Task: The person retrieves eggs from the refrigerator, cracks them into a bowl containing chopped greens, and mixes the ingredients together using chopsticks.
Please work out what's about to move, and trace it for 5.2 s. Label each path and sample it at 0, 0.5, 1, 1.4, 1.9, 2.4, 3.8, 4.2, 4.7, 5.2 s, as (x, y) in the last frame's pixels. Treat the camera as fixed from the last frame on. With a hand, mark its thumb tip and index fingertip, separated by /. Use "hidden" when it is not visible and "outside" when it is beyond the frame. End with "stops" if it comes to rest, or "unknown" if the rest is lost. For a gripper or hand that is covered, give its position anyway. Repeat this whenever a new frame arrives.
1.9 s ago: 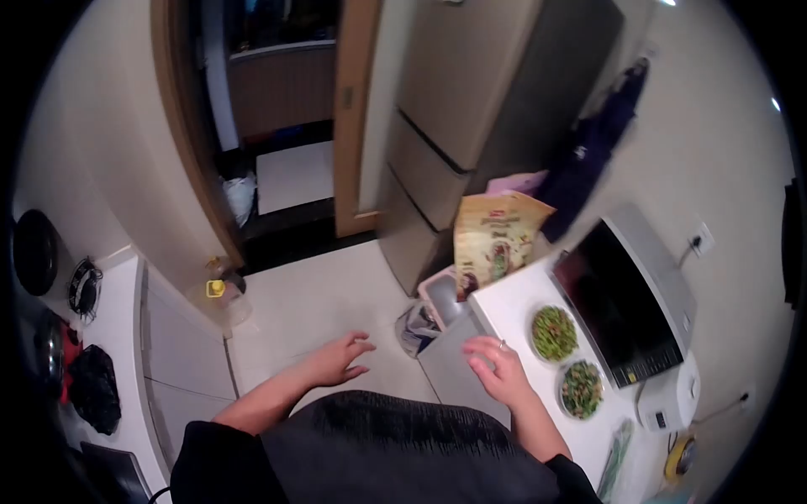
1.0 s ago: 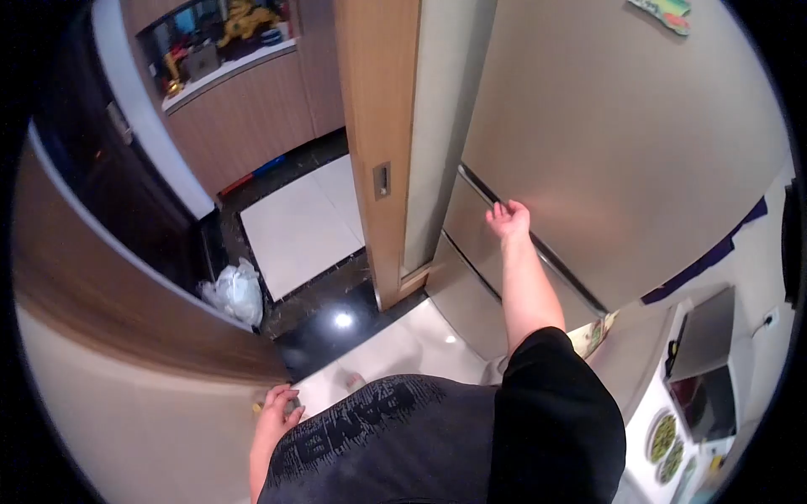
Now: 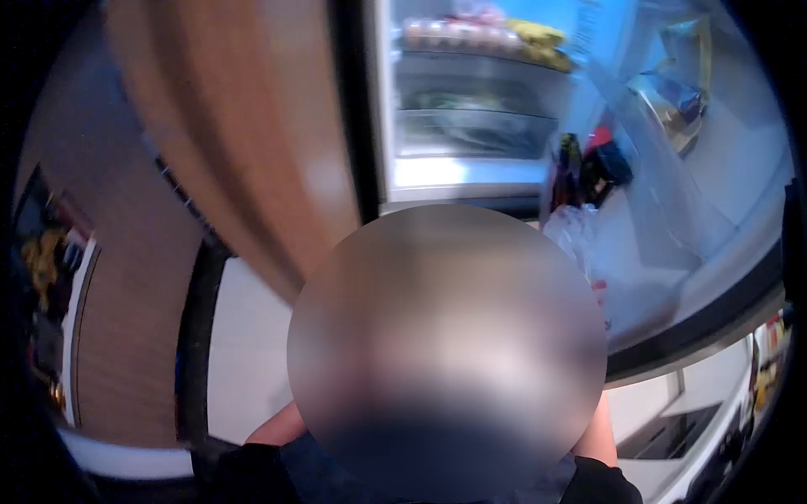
upper refrigerator door: (681, 195) (690, 186) (702, 186) (657, 147) stops
yellow egg carton: (540, 44) (540, 44) (540, 44) (513, 43) (503, 40) (520, 43) (512, 50) (495, 55) (476, 64) (463, 57)
white egg: hidden hidden hidden hidden hidden hidden (516, 48) (510, 46) (499, 55) (493, 54)
beige egg: hidden hidden hidden hidden hidden hidden hidden (517, 42) (506, 47) (498, 44)
left hand: (395, 386)/(402, 369) (504, 213)/(511, 199) (479, 52)/(483, 40) (520, 49)/(519, 34) (508, 47)/(510, 31) (529, 41)/(519, 34) (505, 48)/(505, 44) (480, 69)/(482, 65) (469, 95)/(465, 83) (467, 95)/(462, 81)
right hand: (596, 334)/(588, 327) (686, 321)/(683, 312) (557, 300)/(551, 302) (508, 65)/(525, 50) (522, 61)/(522, 55) (528, 64)/(525, 49) (524, 63)/(522, 61) (537, 56)/(551, 56) (514, 64)/(522, 59) (503, 37)/(517, 36)

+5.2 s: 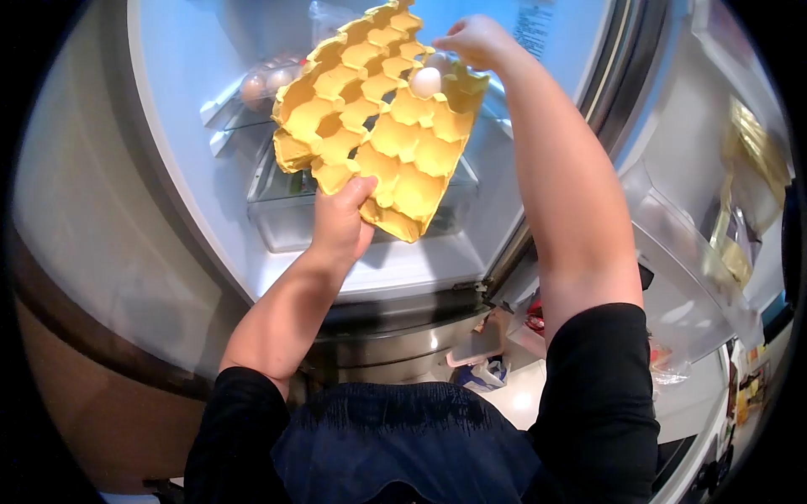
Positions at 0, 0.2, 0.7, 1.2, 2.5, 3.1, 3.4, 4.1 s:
yellow egg carton: (376, 123) (337, 108) (340, 115) (352, 353) outside hidden hidden hidden
white egg: (425, 82) (415, 79) (421, 82) (401, 184) outside hidden hidden (686, 467)
beige egg: (438, 62) (447, 47) (470, 16) hidden hidden hidden outside (648, 447)
beige egg: (478, 71) (482, 63) (494, 41) hidden outside outside outside (640, 454)
left hand: (374, 179)/(361, 143) (365, 177)/(355, 138) (367, 178)/(361, 139) (358, 355)/(336, 306) outside outside (541, 503)/outside (653, 436)/(650, 452)
right hand: (435, 46)/(455, 43) (422, 68)/(447, 69) (489, 10)/(472, 4) (403, 215)/(421, 166) outside outside outside (686, 467)/(690, 461)

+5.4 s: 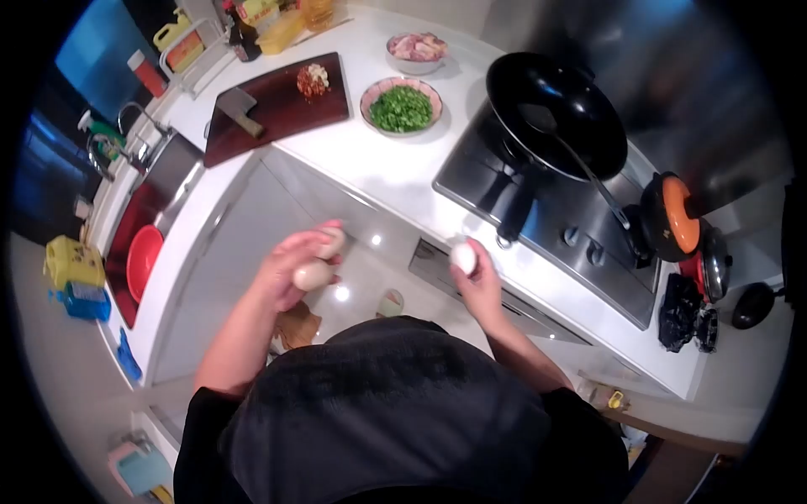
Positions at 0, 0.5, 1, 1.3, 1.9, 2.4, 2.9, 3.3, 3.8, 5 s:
white egg: (464, 258) (380, 102) (402, 76) (393, 64) (401, 53) (384, 50) (385, 53) (396, 61) (390, 79) (381, 55)
beige egg: (329, 242) hidden hidden hidden hidden (388, 63) (423, 129) (430, 220) (404, 90) (393, 54)
beige egg: (313, 275) (345, 150) (374, 71) (387, 42) (372, 77) (365, 70) (370, 70) (382, 69) hidden (371, 75)
left hand: (315, 245)/(327, 240) (368, 111)/(375, 93) (388, 80)/(400, 68) (380, 68)/(393, 54) (386, 55)/(398, 62) (379, 35)/(398, 56) (382, 36)/(400, 55) (395, 45)/(405, 54) (387, 94)/(404, 83) (387, 62)/(397, 55)
right hand: (454, 264)/(465, 239) (376, 109)/(383, 97) (403, 85)/(404, 69) (413, 88)/(407, 64) (391, 60)/(407, 47) (377, 77)/(399, 62) (410, 135)/(436, 121) (419, 226)/(444, 214) (403, 90)/(415, 90) (406, 67)/(416, 48)

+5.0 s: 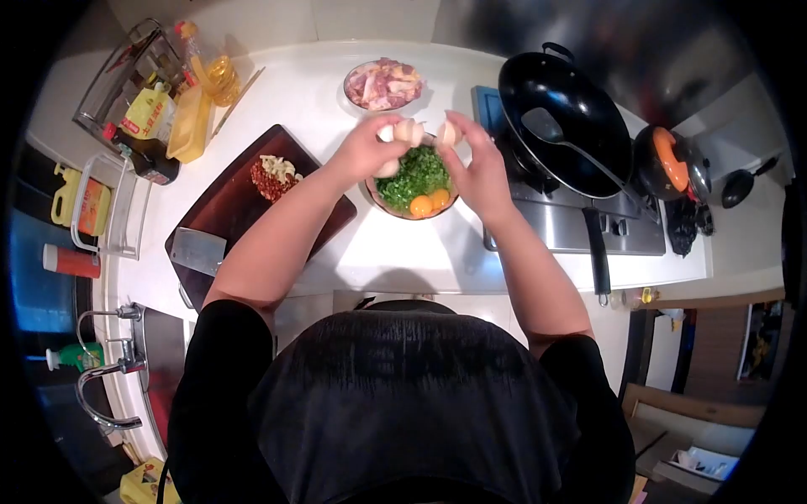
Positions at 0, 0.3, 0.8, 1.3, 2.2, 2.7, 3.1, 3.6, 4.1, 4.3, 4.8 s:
white egg: (386, 132) (398, 134) (419, 136) (409, 129) (396, 151) (391, 150) (386, 148) (380, 146) (375, 451) (391, 490) hidden
beige egg: (411, 131) (413, 144) (407, 110) (383, 135) hidden hidden hidden hidden (391, 459) (406, 490) hidden
beige egg: (387, 166) (402, 178) (463, 162) (511, 293) (426, 156) (424, 147) (437, 147) (460, 138) (351, 434) (375, 484) outside
left hand: (404, 143)/(405, 124) (406, 122)/(429, 141) (400, 90)/(425, 116) (395, 109)/(411, 105) (415, 171)/(413, 148) (405, 161)/(408, 139) (399, 139)/(408, 119) (401, 156)/(391, 142) (373, 456)/(372, 445) (389, 493)/(389, 487) (400, 502)/(400, 495)
right hand: (446, 151)/(448, 120) (416, 154)/(426, 125) (459, 190)/(478, 157) (504, 302)/(523, 285) (425, 167)/(425, 147) (434, 159)/(426, 130) (454, 150)/(440, 120) (454, 155)/(463, 124) (354, 436)/(342, 425) (377, 487)/(367, 480) outside/(356, 503)

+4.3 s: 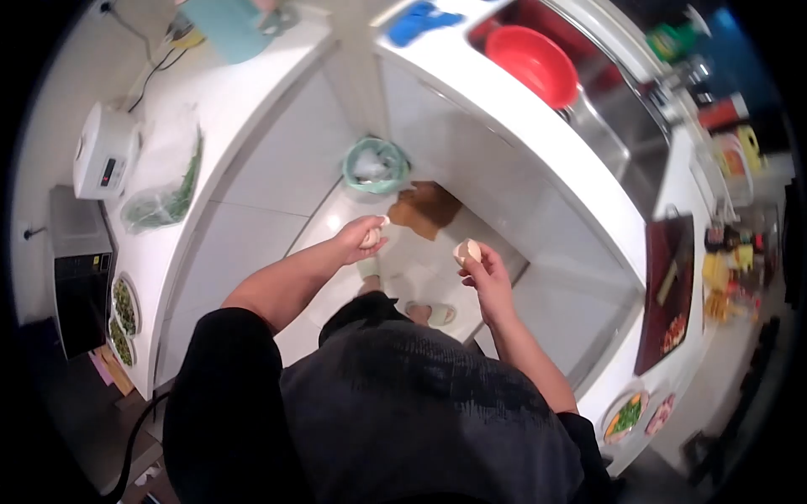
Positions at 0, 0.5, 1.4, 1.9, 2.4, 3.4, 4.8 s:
beige egg: (468, 252) (382, 166) hidden hidden hidden hidden hidden
left hand: (385, 218)/(387, 219) (325, 193)/(328, 196) (259, 462)/(267, 467) outside outside unknown
right hand: (469, 257)/(472, 243) (375, 167)/(387, 160) (227, 417)/(229, 421) (203, 484)/(202, 485) outside unknown

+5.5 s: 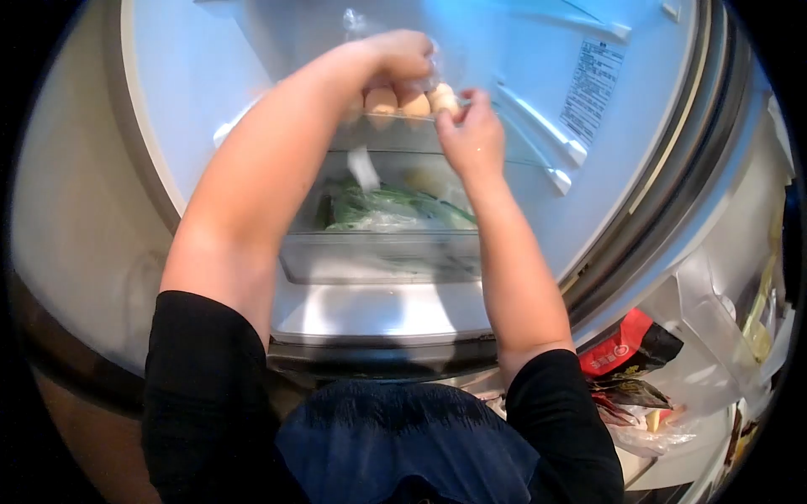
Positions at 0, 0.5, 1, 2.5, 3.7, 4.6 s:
light brown egg: (443, 98) hidden hidden (452, 226) (536, 442) outside
clear plastic egg box lid: (422, 69) hidden hidden hidden hidden outside
left hand: (424, 74)/(422, 67) (424, 97)/(416, 85) (399, 154)/(394, 124) (349, 382)/(348, 380) (372, 382)/(371, 372) outside
right hand: (440, 113)/(458, 103) (441, 103)/(455, 109) (459, 95)/(459, 98) (471, 228)/(470, 194) (542, 443)/(538, 425) outside

